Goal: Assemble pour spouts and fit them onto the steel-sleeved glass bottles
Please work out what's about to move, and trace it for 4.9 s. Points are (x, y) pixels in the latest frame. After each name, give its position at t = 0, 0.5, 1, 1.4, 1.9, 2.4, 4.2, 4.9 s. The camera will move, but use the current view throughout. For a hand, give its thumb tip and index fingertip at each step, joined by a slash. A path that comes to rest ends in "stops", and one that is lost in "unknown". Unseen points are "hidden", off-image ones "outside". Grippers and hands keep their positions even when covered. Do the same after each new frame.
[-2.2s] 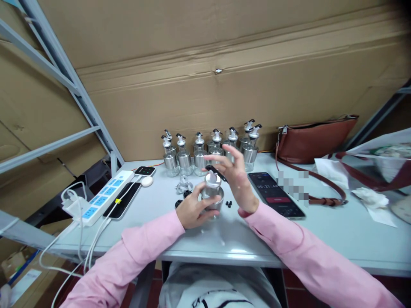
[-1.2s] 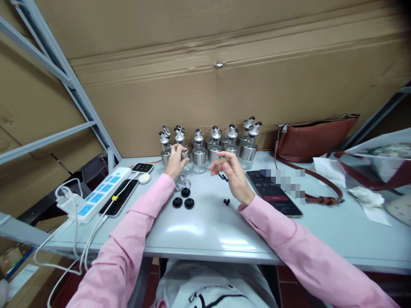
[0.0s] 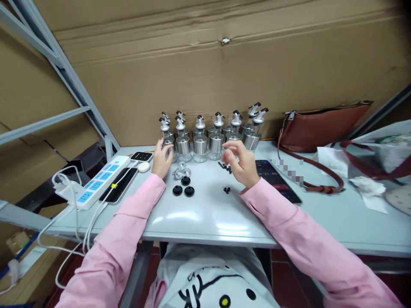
silver pour spout: hidden hidden (201, 171) (205, 175) (210, 174) stops
left hand: (171, 152)/(174, 147) (186, 172)/(188, 170) (196, 175)/(200, 174) (200, 180)/(206, 179) (205, 183)/(208, 174) stops
right hand: (225, 152)/(223, 148) (228, 151)/(224, 149) (217, 160)/(215, 159) (207, 173)/(208, 172) (210, 169)/(215, 170) (211, 169)/(214, 170) (223, 161)/(224, 168) (212, 161)/(217, 165)

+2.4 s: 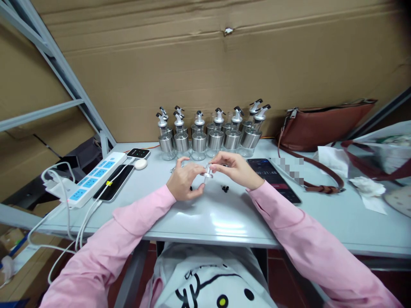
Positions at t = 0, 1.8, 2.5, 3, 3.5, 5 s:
right hand: (209, 167)/(213, 168) (222, 159)/(223, 166) (211, 159)/(215, 163) (211, 162)/(212, 159) (212, 162)/(211, 158) (214, 164)/(209, 165)

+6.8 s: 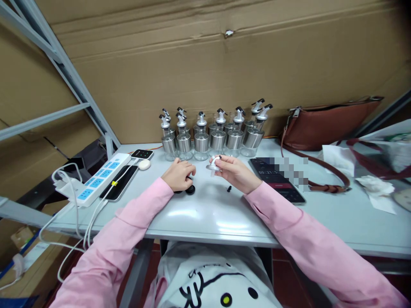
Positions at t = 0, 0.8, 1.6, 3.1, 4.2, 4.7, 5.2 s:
round black stopper: hidden (193, 178) (202, 168) (209, 165) (206, 167) (206, 168) (205, 170)
left hand: (187, 180)/(193, 177) (197, 174)/(197, 176) (200, 171)/(201, 169) (206, 171)/(205, 161) (205, 174)/(206, 157) (205, 176)/(207, 159) (204, 177)/(204, 167)
right hand: (214, 161)/(212, 162) (215, 159)/(212, 160) (214, 164)/(210, 166) (216, 156)/(214, 156) (208, 173)/(208, 162) (210, 176)/(209, 163) (210, 177)/(208, 164)

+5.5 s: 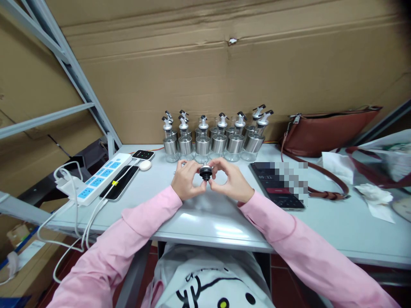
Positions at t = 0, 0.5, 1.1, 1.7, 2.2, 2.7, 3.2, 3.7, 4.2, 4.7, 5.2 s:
left hand: (203, 181)/(203, 173) (203, 181)/(204, 174) (204, 178)/(203, 175) (203, 182)/(200, 181) (202, 186)/(199, 184) (203, 184)/(196, 186) (203, 180)/(202, 180) (210, 177)/(210, 167) (210, 179)/(214, 174) (205, 179)/(210, 174) (201, 179)/(210, 175)
right hand: (211, 180)/(209, 169) (211, 181)/(211, 171) (211, 179)/(208, 167) (211, 182)/(206, 174) (211, 186)/(209, 180) (212, 185)/(211, 181) (214, 181)/(212, 176) (213, 178)/(216, 174) (229, 169)/(226, 168) (229, 169)/(227, 170) (225, 169)/(223, 171)

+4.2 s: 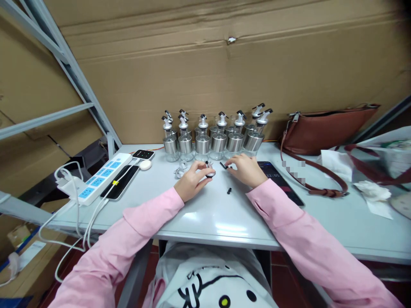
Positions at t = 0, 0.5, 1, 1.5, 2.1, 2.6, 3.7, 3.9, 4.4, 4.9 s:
silver pour spout: (209, 171) (207, 170) (206, 169) (199, 168) (200, 168) (199, 167) (207, 177) stops
round black stopper: (210, 175) (206, 175) (204, 175) hidden hidden hidden (204, 182) stops
small black spout tip: (207, 163) (204, 161) (207, 161) (200, 161) (200, 161) (198, 161) (208, 167) (210, 167) stops
black spout lever: (230, 167) (229, 166) (227, 168) (208, 174) (210, 173) (208, 172) (216, 168) (215, 169) stops
left hand: (210, 178)/(214, 173) (206, 178)/(211, 173) (202, 178)/(210, 174) (203, 177)/(208, 174) (207, 174)/(207, 174) (207, 173)/(205, 172) (211, 181)/(209, 175) (214, 183)/(210, 179) (215, 185)/(211, 180) (215, 185)/(211, 176)
right hand: (229, 168)/(226, 167) (230, 167)/(228, 168) (225, 168)/(223, 170) (213, 173)/(211, 177) (214, 170)/(213, 173) (209, 171)/(213, 167) (215, 163)/(215, 163) (213, 164)/(214, 164) stops

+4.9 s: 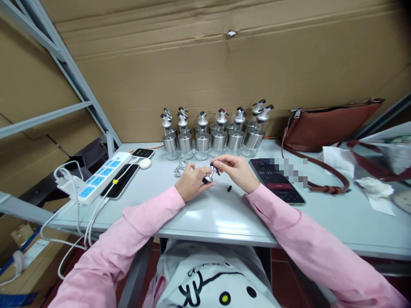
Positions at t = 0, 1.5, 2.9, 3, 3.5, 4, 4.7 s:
round black stopper: (205, 181) (203, 176) (203, 177) (204, 177) (204, 180) (203, 180) (210, 172)
black spout lever: (216, 169) (210, 164) (209, 165) (209, 165) (211, 169) (210, 168) (218, 159)
left hand: (215, 183)/(211, 173) (212, 178)/(210, 158) (213, 179)/(210, 161) (213, 179)/(210, 162) (215, 183)/(212, 163) (214, 182)/(211, 163) (207, 172)/(203, 153)
right hand: (212, 163)/(211, 164) (212, 162)/(210, 162) (211, 171)/(207, 169) (211, 173)/(207, 171) (209, 176)/(207, 173) (209, 176)/(211, 173) (215, 161)/(213, 164)

